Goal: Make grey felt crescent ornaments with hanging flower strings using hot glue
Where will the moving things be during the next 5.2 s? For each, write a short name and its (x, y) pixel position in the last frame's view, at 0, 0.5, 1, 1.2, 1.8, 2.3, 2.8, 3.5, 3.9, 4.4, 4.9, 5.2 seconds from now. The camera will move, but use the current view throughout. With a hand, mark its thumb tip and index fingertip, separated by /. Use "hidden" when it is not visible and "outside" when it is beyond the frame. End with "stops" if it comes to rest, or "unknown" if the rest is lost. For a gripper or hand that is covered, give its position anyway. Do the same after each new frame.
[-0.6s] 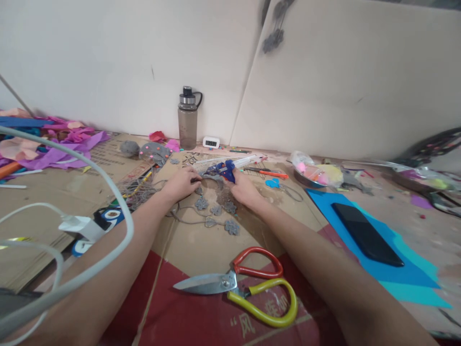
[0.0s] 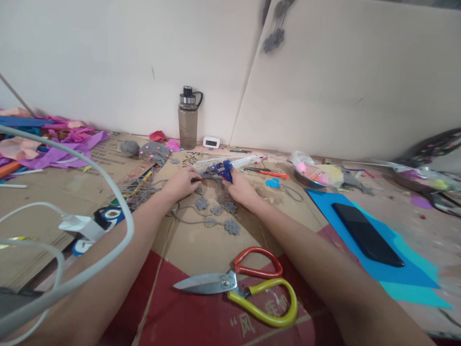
right hand: (225, 181)/(224, 173) (226, 180)/(225, 175) (227, 179)/(226, 171) (226, 179)/(225, 170) (224, 181)/(223, 176) (227, 180)/(226, 173) (226, 181)/(224, 173) (226, 182)/(224, 174) (226, 178)/(225, 172) (228, 178)/(227, 173) (233, 185)/(227, 176) (228, 184)/(224, 176)

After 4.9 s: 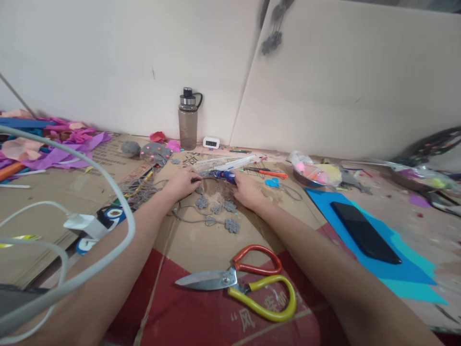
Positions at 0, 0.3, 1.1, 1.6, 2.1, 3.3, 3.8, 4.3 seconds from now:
blue hot glue gun: (225, 176) (223, 176) (224, 174) (222, 176) (223, 178) (245, 168) (261, 181) (266, 187)
left hand: (200, 182)/(202, 181) (200, 182)/(203, 181) (200, 181)/(203, 180) (200, 182)/(203, 181) (200, 182)/(202, 181) (198, 177)/(198, 174) (196, 161)/(197, 161) (206, 164)/(206, 166)
right hand: (233, 185)/(227, 175) (228, 184)/(224, 176) (228, 182)/(224, 175) (227, 184)/(223, 175) (227, 185)/(223, 177) (241, 177)/(241, 173) (263, 183)/(270, 179) (226, 200)/(221, 201)

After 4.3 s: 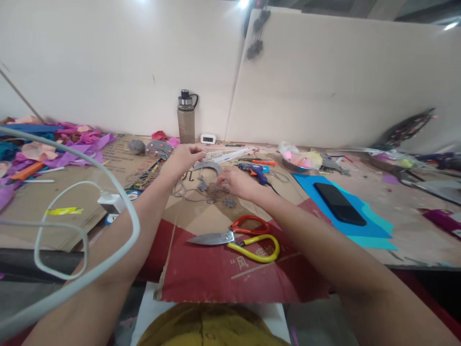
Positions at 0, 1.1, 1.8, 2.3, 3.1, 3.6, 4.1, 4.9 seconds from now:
left hand: (205, 154)/(205, 156) (213, 180)/(213, 180) (208, 169)/(207, 169) (201, 163)/(204, 163) (198, 162)/(198, 163) (198, 169)/(198, 169) (196, 177)/(204, 178) (193, 177)/(196, 177)
right hand: (223, 184)/(219, 185) (226, 179)/(225, 180) (223, 185)/(223, 187) (225, 182)/(224, 185) (226, 183)/(226, 186) (235, 183)/(233, 185) stops

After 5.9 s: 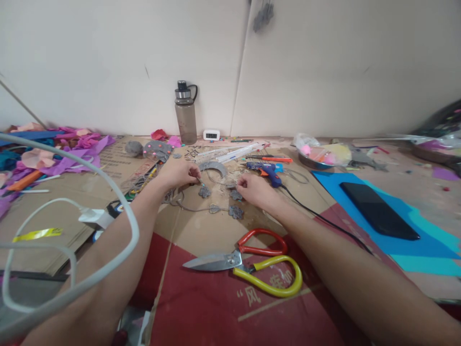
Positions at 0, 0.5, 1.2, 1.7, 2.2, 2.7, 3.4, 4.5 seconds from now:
right hand: (240, 188)/(240, 190) (240, 188)/(239, 190) (240, 188)/(239, 190) (240, 188)/(239, 191) (240, 188)/(239, 190) (229, 182)/(228, 181) (212, 189)/(206, 181) (206, 199)/(207, 195)

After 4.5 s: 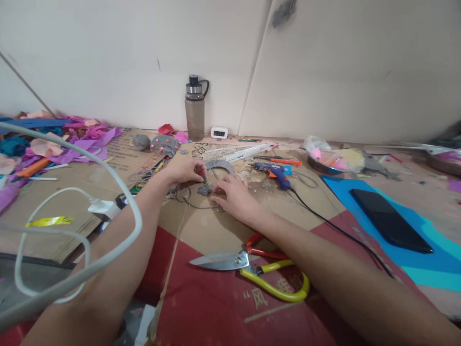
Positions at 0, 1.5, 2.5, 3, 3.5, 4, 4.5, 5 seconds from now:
grey felt flower string: (204, 188) (211, 180) (211, 190) (208, 192) stops
left hand: (202, 181)/(203, 177) (200, 178)/(205, 176) (206, 178)/(210, 175) (205, 174)/(207, 174) (207, 171)/(204, 174) (212, 186)/(213, 180) (208, 180)/(208, 177) (216, 175)/(218, 174)
right hand: (212, 196)/(214, 193) (213, 190)/(216, 183) (220, 192)/(216, 188) (219, 193)/(215, 195) (243, 185)/(246, 182) (243, 200)/(245, 189) (249, 197)/(249, 192) (256, 198)/(254, 194)

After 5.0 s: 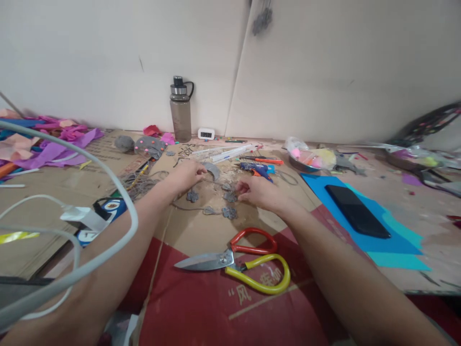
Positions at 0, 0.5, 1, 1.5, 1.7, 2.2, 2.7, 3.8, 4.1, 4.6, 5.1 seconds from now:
grey felt flower string: (230, 196) (229, 195) (224, 196) (216, 200) (208, 202) (207, 199) (208, 199) (208, 194) (208, 194) (207, 190) (203, 187)
left hand: (203, 177)/(205, 176) (202, 175)/(203, 178) (202, 166)/(203, 168) (198, 163)/(199, 164) (200, 162)/(201, 163) (202, 163)/(205, 164) (201, 162)/(202, 161) (204, 179)/(201, 183) (205, 176)/(202, 178) (210, 189)/(201, 192) (198, 187)/(196, 190)
right hand: (242, 198)/(239, 194) (231, 200)/(234, 196) (228, 198)/(228, 193) (223, 200)/(219, 198) (214, 201)/(212, 201) (216, 177)/(210, 173) (210, 172)/(209, 175) (213, 167)/(211, 168) (214, 166)/(212, 167) (214, 161)/(213, 162) (212, 161)/(210, 162)

